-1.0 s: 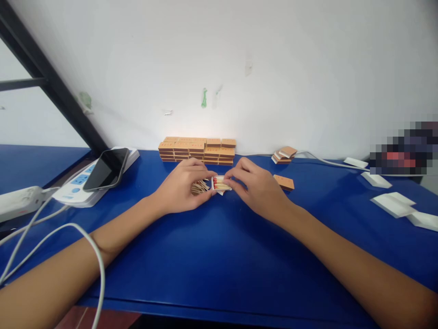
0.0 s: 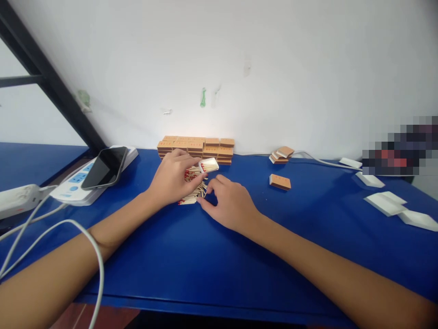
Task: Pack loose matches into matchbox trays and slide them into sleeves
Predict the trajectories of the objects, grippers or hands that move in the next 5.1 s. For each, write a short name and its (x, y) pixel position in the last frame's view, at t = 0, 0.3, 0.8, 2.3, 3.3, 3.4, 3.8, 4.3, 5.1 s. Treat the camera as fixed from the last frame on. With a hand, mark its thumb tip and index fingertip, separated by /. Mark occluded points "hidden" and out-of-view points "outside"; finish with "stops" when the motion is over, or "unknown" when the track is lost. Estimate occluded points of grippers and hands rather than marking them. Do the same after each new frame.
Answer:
white matchbox tray: (209, 165) (209, 166) (209, 167) (209, 164) (212, 171) (217, 177) (219, 177) (211, 167) (206, 162)
orange matchbox sleeve: (218, 183) (218, 180) (230, 184) stops
small bunch of red-tipped matches: hidden (206, 195) (221, 187) hidden (218, 178) (219, 176) (219, 176) hidden hidden
left hand: (206, 173)/(206, 162) (206, 174)/(205, 163) (206, 176)/(206, 165) (206, 172)/(204, 161) (207, 180)/(209, 167) (211, 186)/(215, 172) (213, 186)/(217, 173) (209, 177)/(209, 167) (204, 171)/(203, 162)
right hand: (202, 199)/(210, 196) (215, 195)/(216, 198) (231, 184)/(233, 189) (216, 199)/(218, 200) (228, 178)/(230, 183) (228, 173)/(230, 178) (228, 173)/(227, 177) (223, 177)/(223, 182) (207, 201)/(208, 207)

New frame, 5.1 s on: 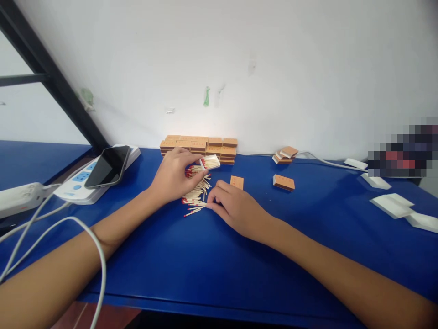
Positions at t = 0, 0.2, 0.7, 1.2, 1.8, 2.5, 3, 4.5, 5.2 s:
white matchbox tray: (210, 162) (211, 164) (213, 169) (222, 180) (217, 171) (215, 171) (216, 171) (215, 170) (221, 176)
small bunch of red-tipped matches: (200, 205) (211, 200) (220, 181) (223, 178) hidden hidden hidden hidden hidden
small bunch of red-tipped matches: hidden hidden (212, 203) (212, 203) (212, 203) (213, 202) (209, 208) (200, 206) (222, 172)
left hand: (208, 171)/(207, 161) (208, 172)/(207, 162) (210, 177)/(211, 165) (217, 190)/(221, 175) (214, 180)/(213, 169) (212, 179)/(212, 167) (212, 180)/(212, 168) (211, 178)/(212, 167) (216, 184)/(218, 172)
right hand: (211, 201)/(212, 207) (220, 197)/(221, 202) (230, 180)/(232, 186) (234, 176)/(235, 178) (225, 189)/(225, 190) (222, 198)/(225, 203) (217, 205)/(217, 207) (209, 201)/(212, 205) (230, 174)/(229, 177)

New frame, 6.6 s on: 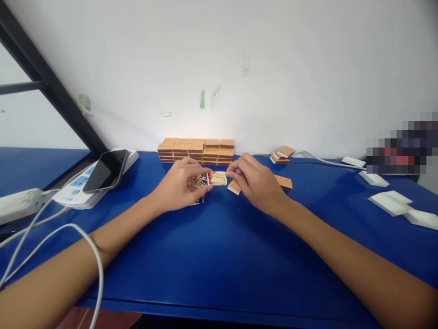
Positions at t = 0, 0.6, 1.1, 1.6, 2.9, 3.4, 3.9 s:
white matchbox tray: (217, 178) (212, 170) (209, 165) (209, 166) (210, 167) (209, 166) (215, 175)
small bunch of red-tipped matches: hidden hidden hidden (192, 208) (191, 208) (190, 210) (217, 173)
left hand: (212, 186)/(215, 174) (209, 179)/(209, 169) (206, 174)/(204, 164) (205, 174)/(204, 165) (205, 175)/(205, 165) (206, 175)/(205, 165) (210, 183)/(213, 172)
right hand: (229, 171)/(229, 176) (221, 182)/(220, 186) (212, 195)/(213, 195) (202, 203)/(202, 206) (198, 206)/(201, 210) (195, 208)/(198, 210) (225, 174)/(225, 178)

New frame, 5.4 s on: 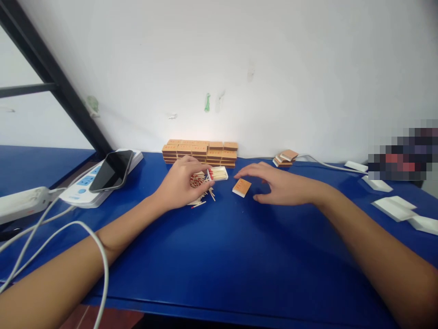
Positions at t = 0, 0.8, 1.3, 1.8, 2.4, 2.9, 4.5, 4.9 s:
orange matchbox sleeve: (242, 187) (237, 173) (232, 174) (225, 189) (228, 164) (216, 147) stops
white matchbox tray: (393, 209) (393, 209) (393, 209) (393, 209) (393, 209) (393, 209) (369, 198) (353, 190)
white matchbox tray: (404, 202) (404, 202) (404, 202) (404, 202) (404, 202) (404, 202) (380, 192) (377, 191)
left hand: (214, 181)/(214, 171) (214, 181)/(213, 172) (216, 185)/(218, 173) (224, 208)/(225, 182) (210, 174)/(208, 162) (202, 168)/(202, 162) (208, 172)/(208, 168) (208, 172)/(208, 169)
right hand: (250, 189)/(236, 175) (241, 183)/(241, 170) (238, 182)/(235, 168) (230, 194)/(223, 178) (229, 169)/(230, 159) (218, 152)/(220, 147) (359, 184)/(377, 182) unknown

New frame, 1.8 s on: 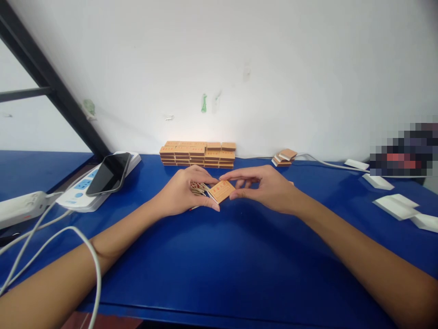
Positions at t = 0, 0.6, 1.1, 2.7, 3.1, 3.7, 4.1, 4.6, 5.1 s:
orange matchbox sleeve: (221, 191) (224, 166) (213, 149) stops
white matchbox tray: (395, 208) (395, 208) (395, 208) (370, 197) (353, 189) (324, 177) (223, 177) (204, 164) (206, 164)
white matchbox tray: (407, 201) (407, 201) (407, 201) (381, 190) (377, 190) (369, 190) (361, 189) stops
left hand: (221, 210)/(222, 184) (207, 176)/(205, 164) (199, 170)/(199, 164) (205, 174)/(205, 170) (205, 174)/(205, 171) (209, 179)/(208, 173) (215, 192)/(216, 174) (203, 173)/(200, 164) (204, 173)/(200, 165)
right hand: (227, 195)/(220, 180) (226, 171)/(227, 161) (215, 153)/(218, 148) (359, 183)/(378, 180) unknown

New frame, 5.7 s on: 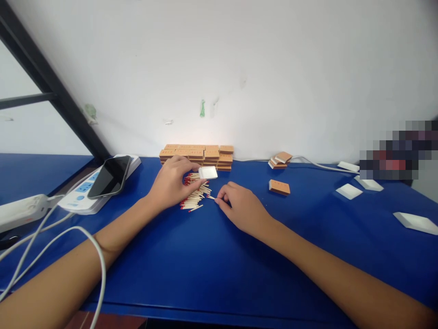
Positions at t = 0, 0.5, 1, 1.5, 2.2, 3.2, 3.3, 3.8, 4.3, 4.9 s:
white matchbox tray: (207, 172) (214, 180) (214, 178) (206, 167) (218, 183) (205, 167) (204, 167) (205, 170) stops
small bunch of red-tipped matches: (211, 197) (220, 180) (215, 183) hidden hidden hidden hidden hidden hidden hidden
red-tipped match: hidden hidden hidden (206, 193) (218, 181) hidden hidden hidden hidden hidden
small bunch of red-tipped matches: hidden hidden hidden hidden hidden (207, 191) (208, 193) (209, 194) (207, 192) (215, 185)
left hand: (206, 180)/(202, 172) (210, 188)/(209, 177) (211, 185)/(210, 175) (203, 175)/(200, 167) (213, 191)/(215, 177) (202, 174)/(200, 166) (201, 174)/(199, 166) (202, 177)/(199, 168) (203, 177)/(200, 169) (205, 180)/(201, 171)
right hand: (219, 199)/(220, 203) (229, 178)/(229, 183) (224, 181)/(223, 185) (209, 193)/(212, 196) (225, 179)/(227, 181) (211, 191)/(213, 193) (214, 192)/(216, 194) (215, 195)/(217, 197) (213, 193)/(213, 195) (223, 184)/(223, 188)

